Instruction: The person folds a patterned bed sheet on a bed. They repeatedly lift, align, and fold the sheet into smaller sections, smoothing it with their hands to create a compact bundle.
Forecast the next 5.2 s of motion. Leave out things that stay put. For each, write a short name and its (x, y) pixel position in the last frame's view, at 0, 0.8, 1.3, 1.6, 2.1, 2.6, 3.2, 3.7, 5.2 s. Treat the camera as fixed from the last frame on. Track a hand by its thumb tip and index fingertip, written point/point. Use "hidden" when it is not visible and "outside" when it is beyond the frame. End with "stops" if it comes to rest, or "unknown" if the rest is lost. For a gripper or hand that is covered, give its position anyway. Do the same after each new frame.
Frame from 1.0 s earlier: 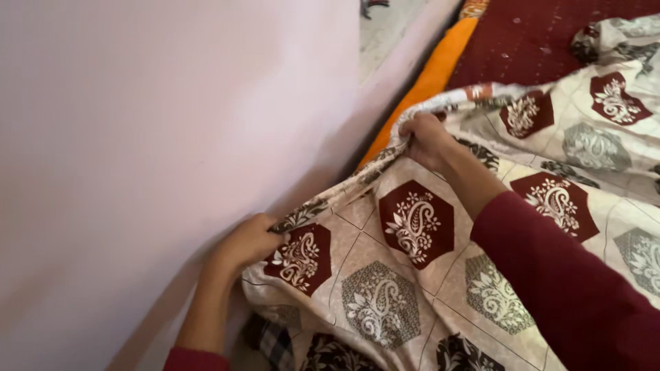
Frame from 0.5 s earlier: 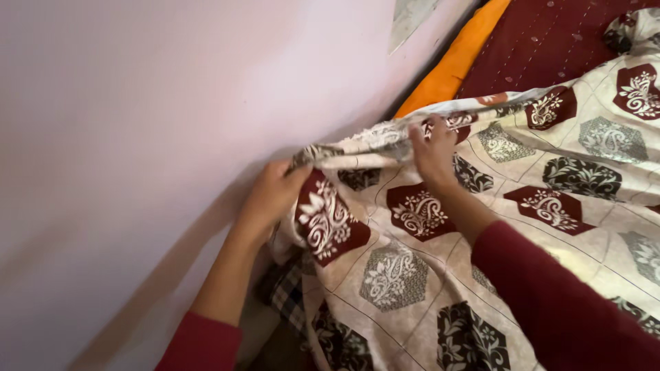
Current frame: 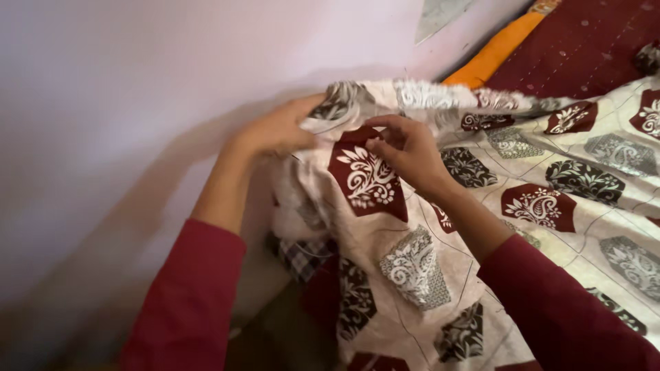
cream bed sheet with hexagon pattern: (485, 206) (496, 252) (570, 297) (616, 344) (631, 358) outside outside outside (542, 180)
left hand: (326, 151)/(331, 94) (224, 199)/(224, 197) (357, 242)/(362, 232) outside outside outside outside outside (392, 190)/(393, 173)
right hand: (369, 146)/(366, 122) (435, 255)/(431, 233) outside/(552, 357) outside outside outside outside outside (470, 148)/(469, 146)

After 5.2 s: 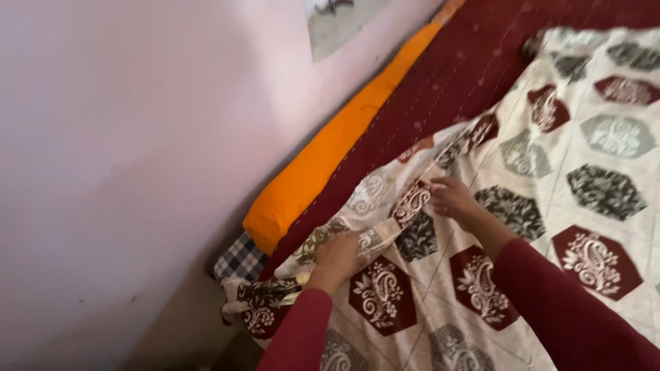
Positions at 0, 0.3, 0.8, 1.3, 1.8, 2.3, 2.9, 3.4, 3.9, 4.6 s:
cream bed sheet with hexagon pattern: (516, 211) (499, 211) (400, 227) (378, 223) (380, 217) (379, 231) (384, 232) (374, 232) (396, 199) (525, 187)
left hand: (361, 261)/(356, 238) (335, 233)/(336, 231) (253, 212)/(253, 214) (237, 246)/(244, 260) (252, 247)/(244, 239) (223, 296)/(253, 256) (236, 294)/(242, 280) (268, 253)/(246, 246) (336, 253)/(328, 222) (408, 237)/(416, 197)
right hand: (432, 188)/(429, 182) (415, 198)/(438, 190) (395, 100)/(374, 114) (359, 96)/(357, 100) (354, 89)/(348, 83) (348, 104)/(342, 86) (334, 154)/(338, 152) (303, 180)/(302, 163) (336, 169)/(341, 146) (481, 186)/(491, 162)

